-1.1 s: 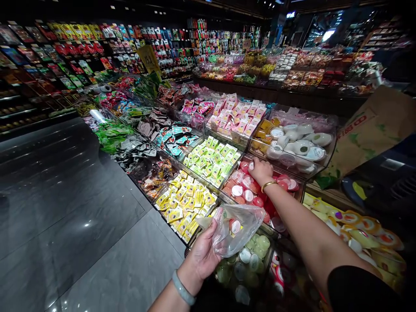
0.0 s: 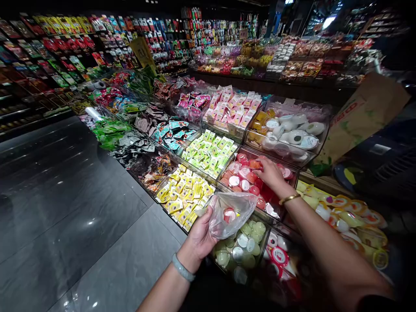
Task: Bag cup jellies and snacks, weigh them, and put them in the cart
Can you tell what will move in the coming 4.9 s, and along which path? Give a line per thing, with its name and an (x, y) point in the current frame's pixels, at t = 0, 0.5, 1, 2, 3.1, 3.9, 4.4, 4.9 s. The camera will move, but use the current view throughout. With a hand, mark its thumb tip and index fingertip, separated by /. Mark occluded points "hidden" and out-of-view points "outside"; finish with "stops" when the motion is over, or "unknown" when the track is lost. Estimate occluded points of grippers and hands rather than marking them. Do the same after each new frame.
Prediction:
orange-red jelly cup: (256, 165) (256, 161) (229, 211) hidden hidden hidden hidden hidden
red jelly cup with white lid: hidden hidden hidden (257, 185) (240, 213) hidden hidden hidden
right hand: (255, 170)/(254, 161) (252, 163)/(255, 155) (230, 219)/(222, 204) (260, 186)/(257, 177) (280, 171)/(279, 170) (253, 178)/(248, 176) (263, 161)/(263, 160) (261, 162)/(256, 164)

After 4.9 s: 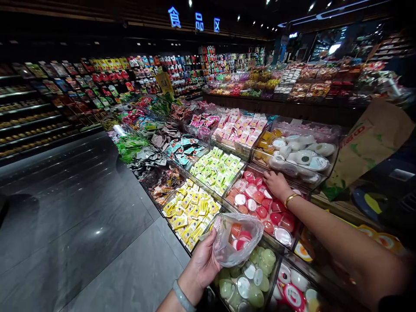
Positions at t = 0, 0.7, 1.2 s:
clear plastic bag: (235, 238) (235, 242) (245, 278)
left hand: (219, 227)/(225, 224) (220, 232)/(225, 223) (207, 273)/(215, 248)
right hand: (269, 182)/(264, 183) (242, 238)/(238, 217) (273, 246)/(266, 247)

